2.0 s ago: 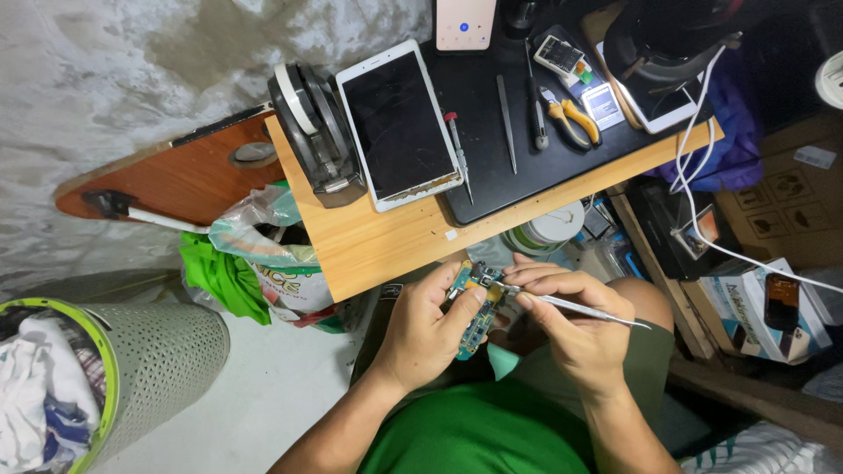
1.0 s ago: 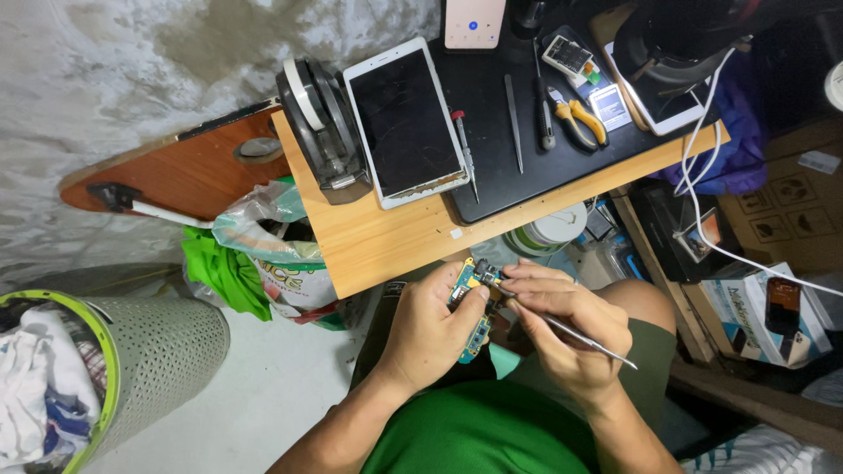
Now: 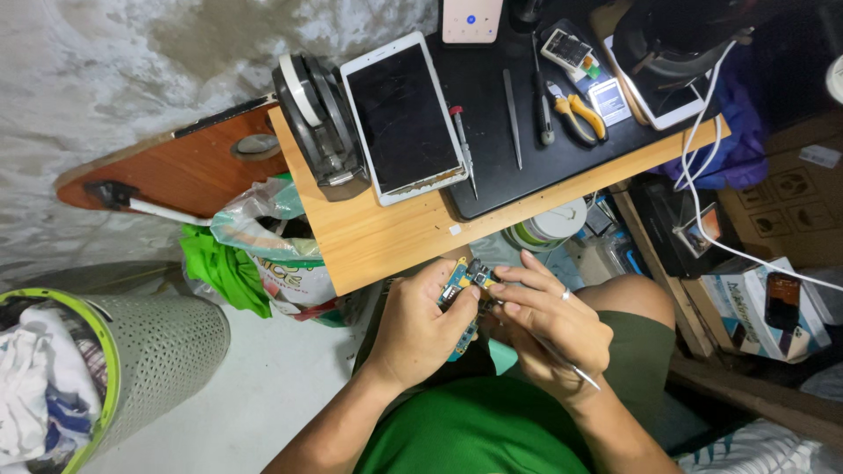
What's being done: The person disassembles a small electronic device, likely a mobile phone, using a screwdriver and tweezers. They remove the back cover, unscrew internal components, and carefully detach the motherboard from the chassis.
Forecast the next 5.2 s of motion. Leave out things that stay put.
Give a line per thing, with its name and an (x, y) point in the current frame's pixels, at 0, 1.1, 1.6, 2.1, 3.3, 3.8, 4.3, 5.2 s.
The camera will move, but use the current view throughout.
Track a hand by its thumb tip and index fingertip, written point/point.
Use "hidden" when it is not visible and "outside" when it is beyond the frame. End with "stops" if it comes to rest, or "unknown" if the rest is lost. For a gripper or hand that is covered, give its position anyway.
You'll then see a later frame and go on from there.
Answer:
silver metal pry tool: (553, 350) (553, 358) (562, 341) (553, 346) (568, 304) (569, 305) (565, 332) (576, 300)
left hand: (475, 290)/(471, 290) (476, 286)/(480, 284) (475, 288)/(472, 292) (474, 287)/(474, 287) (478, 281)/(490, 274) (478, 282)/(490, 275) (475, 284)/(485, 278) (486, 293)/(493, 291)
right hand: (492, 310)/(506, 305) (496, 310)/(509, 304) (501, 308)/(515, 302) (495, 306)/(507, 301) (526, 287)/(531, 282) (521, 289)/(527, 285) (510, 294)/(518, 290) (523, 296)/(534, 292)

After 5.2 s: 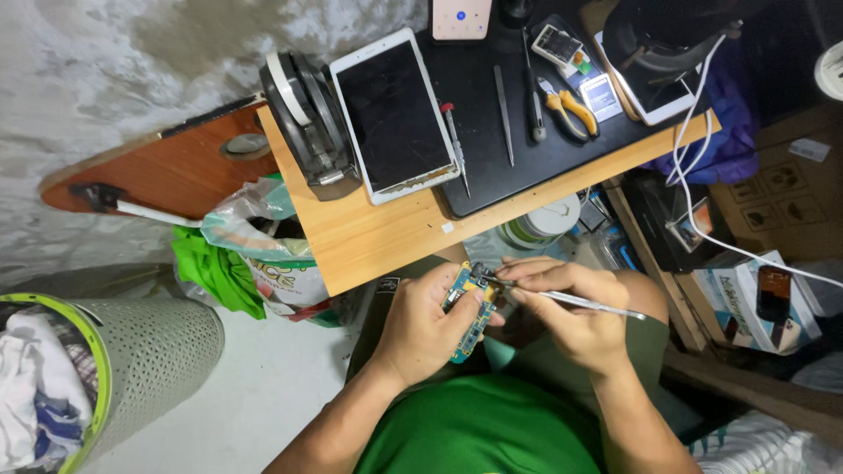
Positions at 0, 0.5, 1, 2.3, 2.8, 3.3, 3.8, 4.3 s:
green phone motherboard: (472, 311) (473, 308) (472, 302) (467, 292) (468, 288) (472, 286) (469, 298) (458, 297)
silver metal pry tool: (572, 299) (573, 284) (567, 274) (531, 323) (516, 342) (520, 341) (546, 297) (551, 252)
left hand: (482, 292)/(489, 290) (482, 293)/(490, 289) (479, 290)/(488, 288) (474, 284)/(466, 288) (477, 291)/(478, 274) (476, 291)/(475, 272) (469, 285)/(469, 284) (453, 275)/(472, 263)
right hand: (519, 295)/(529, 291) (531, 287)/(538, 283) (528, 279)/(534, 273) (483, 284)/(492, 266) (487, 277)/(495, 267) (491, 279)/(496, 270) (500, 275)/(503, 265) (520, 255)/(505, 269)

